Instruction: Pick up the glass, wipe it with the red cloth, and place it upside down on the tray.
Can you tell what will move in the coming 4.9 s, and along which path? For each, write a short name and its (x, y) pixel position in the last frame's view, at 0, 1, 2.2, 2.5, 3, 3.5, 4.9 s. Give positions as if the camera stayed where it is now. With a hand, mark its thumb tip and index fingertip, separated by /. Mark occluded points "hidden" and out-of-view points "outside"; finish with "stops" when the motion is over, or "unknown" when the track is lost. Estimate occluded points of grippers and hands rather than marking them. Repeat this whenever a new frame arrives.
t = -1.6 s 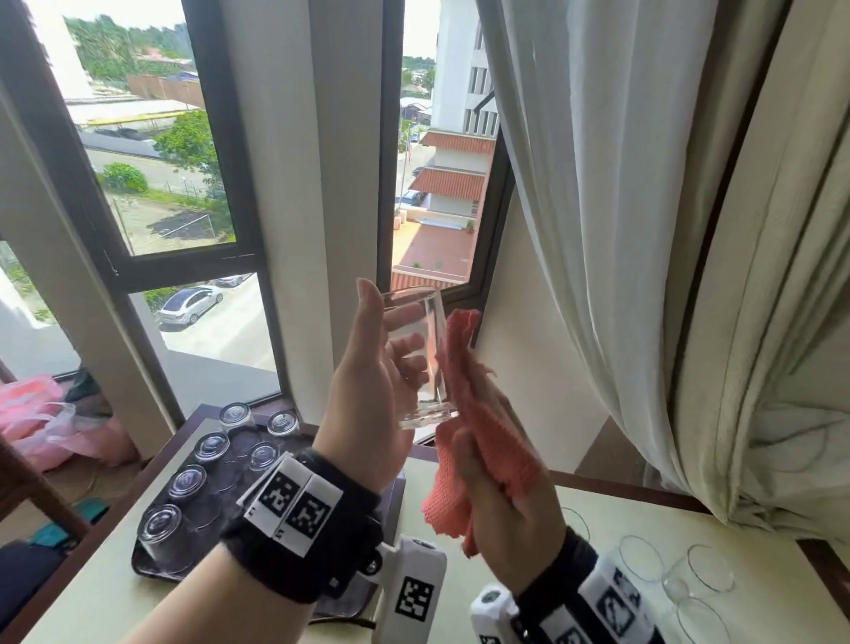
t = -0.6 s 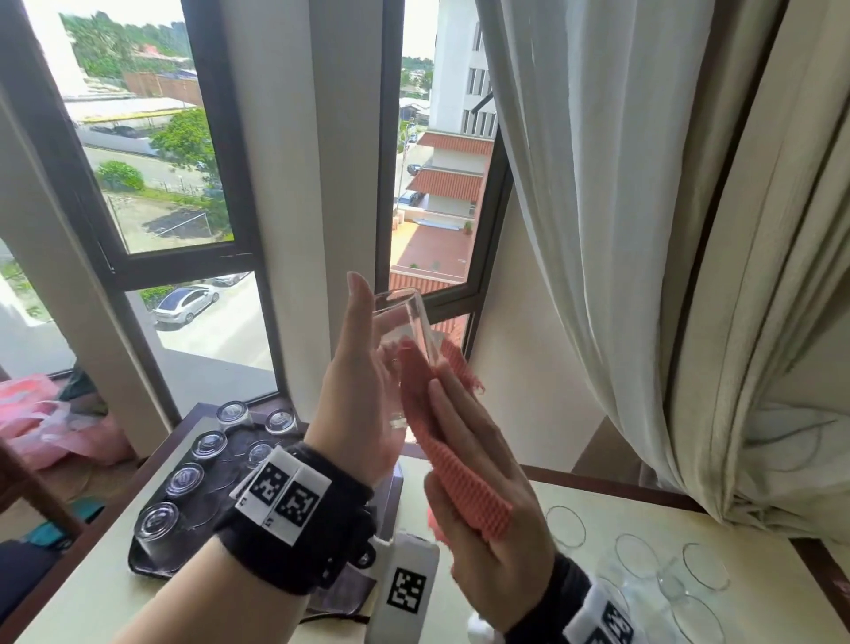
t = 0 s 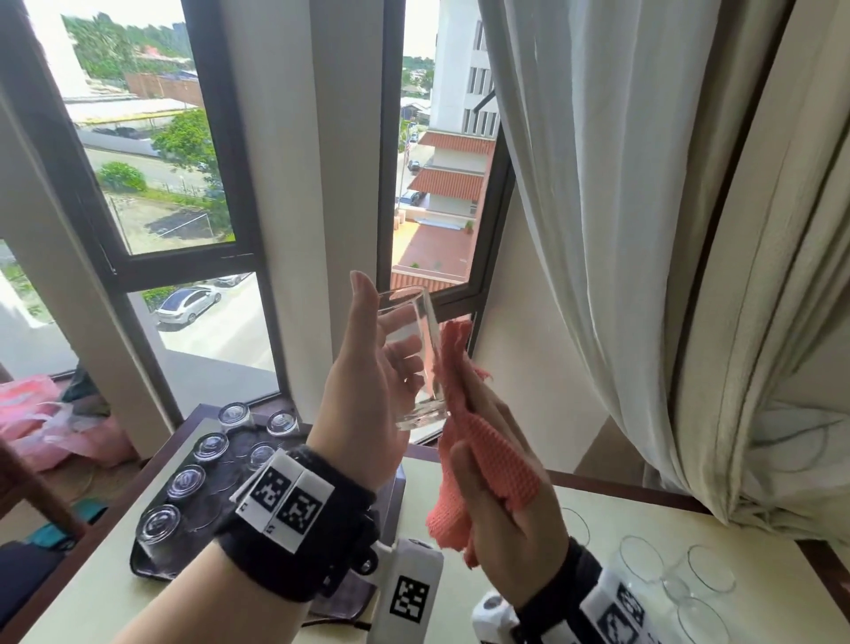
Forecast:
clear drinking glass: (413, 359) (506, 355) (473, 341) (490, 359) (526, 389) (526, 447) (464, 366)
red cloth: (475, 445) (558, 381) (524, 413) (566, 362) (596, 399) (576, 441) (497, 443)
left hand: (364, 285)/(435, 309) (527, 347)/(459, 284) (474, 315)/(418, 301) (496, 340)/(440, 320) (566, 433)/(508, 392) (527, 444)/(535, 455) (434, 339)/(458, 342)
right hand: (459, 437)/(462, 365) (599, 320)/(542, 333) (537, 386)/(493, 372) (568, 318)/(526, 326) (583, 371)/(563, 370) (553, 419)/(547, 432) (475, 453)/(444, 434)

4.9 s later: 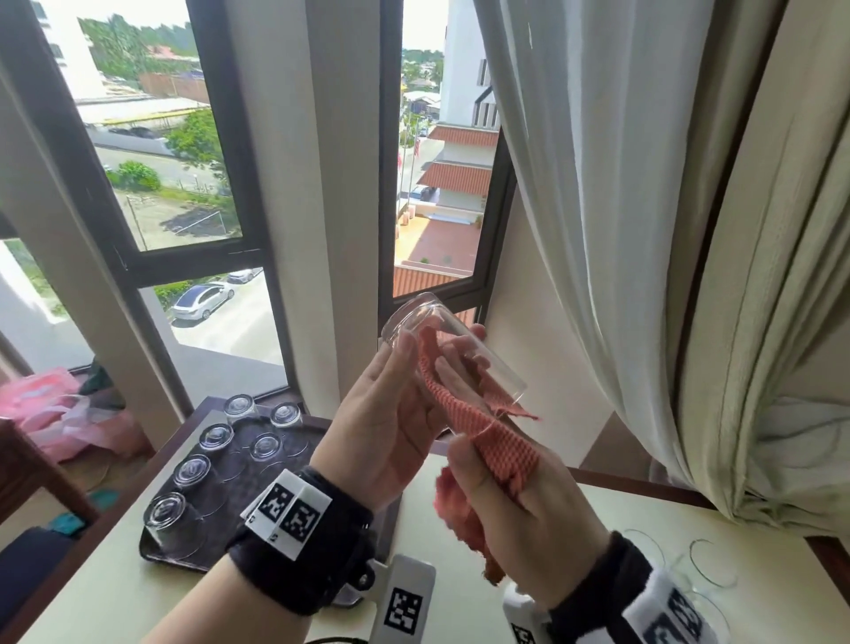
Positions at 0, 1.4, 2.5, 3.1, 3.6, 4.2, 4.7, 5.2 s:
clear drinking glass: (453, 356) (417, 348) (409, 368) (412, 370) (416, 364) (423, 373) (440, 379) (440, 388)
red cloth: (481, 432) (426, 410) (406, 428) (418, 408) (443, 426) (465, 407) (462, 450) (460, 447)
left hand: (419, 328)/(450, 333) (383, 310)/(426, 312) (394, 319)/(424, 331) (414, 329)/(410, 339) (384, 342)/(407, 337) (381, 328)/(408, 349) (402, 337)/(437, 338) (421, 348)/(432, 360)
right hand: (456, 440)/(431, 423) (419, 435)/(432, 452) (388, 457)/(387, 465) (416, 444)/(364, 402) (420, 372)/(400, 369) (422, 419)/(429, 391) (430, 476)/(406, 411) (437, 456)/(412, 428)

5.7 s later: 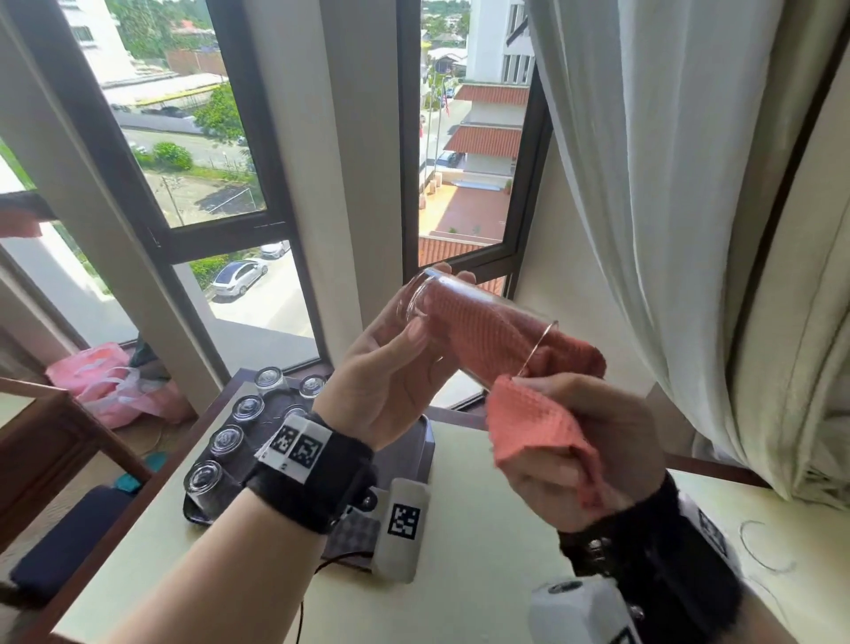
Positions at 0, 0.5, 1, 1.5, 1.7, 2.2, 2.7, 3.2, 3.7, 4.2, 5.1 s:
clear drinking glass: (481, 328) (485, 383) (488, 404) (403, 435) (357, 443) (258, 456) (277, 458) (287, 462) stops
clear drinking glass: hidden hidden hidden hidden hidden hidden (605, 637) (605, 637) (605, 637) (605, 637) (650, 553)
red cloth: (521, 378) (498, 432) (521, 479) (429, 483) (398, 486) (388, 497) (397, 516) (403, 531) (452, 555) (697, 607) (786, 542)
left hand: (448, 318)/(462, 287) (469, 341)/(461, 357) (456, 377)/(462, 358) (391, 394)/(389, 421) (336, 396)/(336, 425) (279, 452)/(260, 424) (289, 466)/(278, 435) (297, 467)/(285, 435) (324, 451)/(290, 420) outside/(586, 575) (664, 571)/(602, 491)
right hand: (493, 383)/(457, 362) (492, 454)/(441, 414) (496, 508)/(464, 463) (411, 500)/(371, 450) (376, 496)/(369, 490) (375, 502)/(365, 492) (385, 533)/(373, 505) (395, 538)/(382, 517) (435, 559)/(428, 532) (662, 605)/(663, 569) (736, 507)/(726, 494)

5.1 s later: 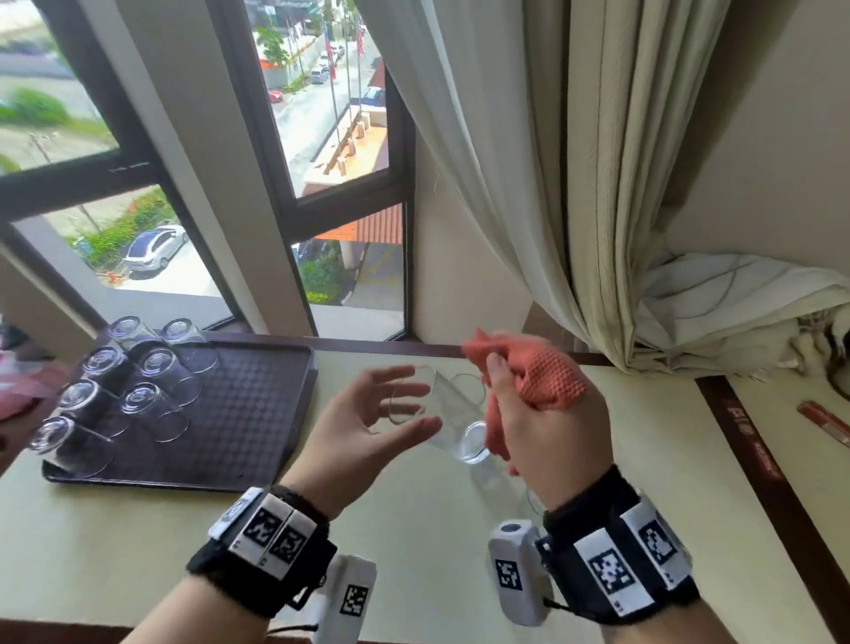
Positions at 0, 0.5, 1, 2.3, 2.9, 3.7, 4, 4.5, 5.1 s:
clear drinking glass: (441, 414) (376, 310) (264, 213) (283, 226) (284, 202) (233, 176) (230, 197) (236, 198) (274, 182)
red cloth: (529, 378) (462, 303) (346, 301) (319, 207) (334, 174) (268, 275) (285, 187) (274, 176) (336, 149)
left hand: (436, 422)/(411, 372) (335, 264)/(355, 253) (199, 180)/(265, 171) (188, 144)/(311, 171) (213, 85)/(325, 146) (143, 58)/(267, 130) (148, 59)/(288, 133) (156, 48)/(300, 131) (178, 70)/(318, 126)
right hand: (494, 358)/(487, 348) (421, 291)/(416, 263) (324, 286)/(318, 239) (274, 188)/(279, 128) (279, 160)/(305, 143) (226, 273)/(233, 197) (228, 175)/(248, 139) (223, 157)/(245, 108) (290, 126)/(304, 150)

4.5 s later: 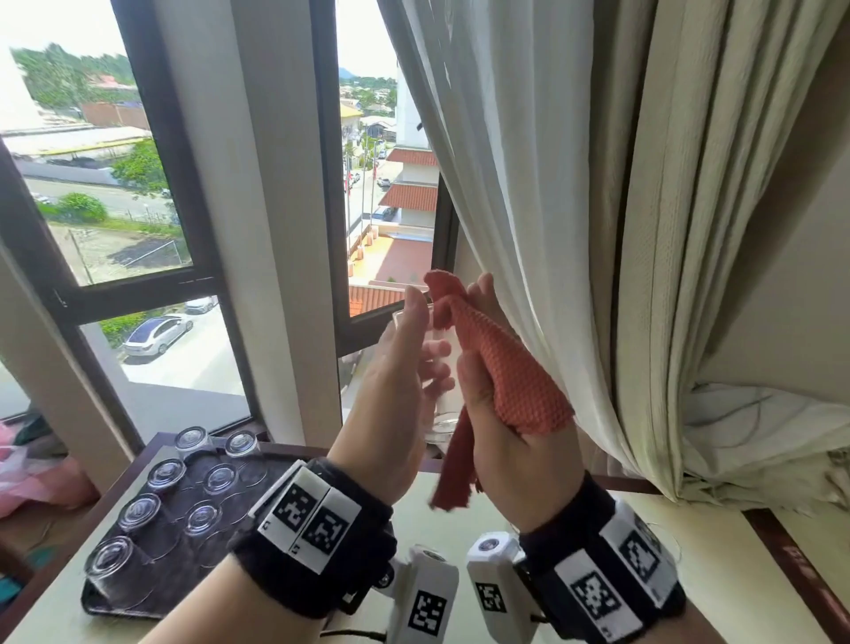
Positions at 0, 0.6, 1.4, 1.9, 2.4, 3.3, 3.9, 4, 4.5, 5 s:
clear drinking glass: (434, 374) (449, 357) (430, 357) (429, 350) (434, 352) (444, 356) (428, 341) (436, 350) stops
red cloth: (498, 376) (519, 346) (485, 426) (485, 418) (486, 406) (504, 379) (483, 423) (488, 396) stops
left hand: (425, 291)/(465, 317) (410, 290)/(471, 310) (404, 281)/(446, 327) (401, 271)/(452, 325) (391, 296)/(448, 317) (401, 288)/(470, 311) (385, 278)/(450, 298) (418, 284)/(456, 311) (406, 286)/(465, 330) (391, 294)/(452, 327)
right hand: (472, 366)/(468, 323) (502, 338)/(477, 337) (454, 421)/(446, 367) (462, 410)/(457, 366) (462, 397)/(460, 351) (485, 371)/(465, 378) (453, 415)/(454, 361) (459, 387)/(465, 332) (473, 384)/(473, 336) (468, 392)/(471, 342)

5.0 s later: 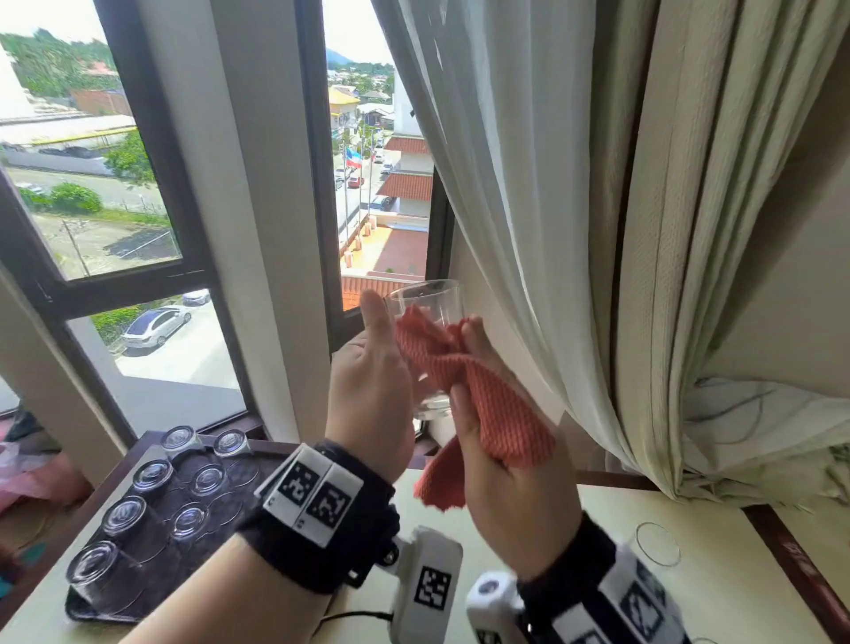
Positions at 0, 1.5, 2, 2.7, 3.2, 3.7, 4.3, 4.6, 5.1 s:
clear drinking glass: (428, 348) (426, 342) (424, 354) (445, 375) (443, 377) (446, 369) (453, 378) (439, 355) (435, 348)
red cloth: (482, 405) (483, 415) (480, 422) (516, 351) (513, 347) (501, 386) (514, 372) (522, 406) (518, 411)
left hand: (374, 294)/(442, 328) (376, 290)/(438, 318) (390, 289)/(443, 319) (392, 296)/(468, 312) (401, 300)/(470, 326) (417, 308)/(462, 343) (410, 311)/(470, 343) (388, 290)/(444, 298) (380, 282)/(442, 294)
right hand: (456, 402)/(460, 346) (454, 412)/(459, 354) (453, 411)/(452, 367) (488, 342)/(478, 366) (492, 337)/(480, 331) (481, 387)/(482, 331) (483, 356)/(489, 341) (493, 392)/(486, 386) (482, 400)/(482, 372)

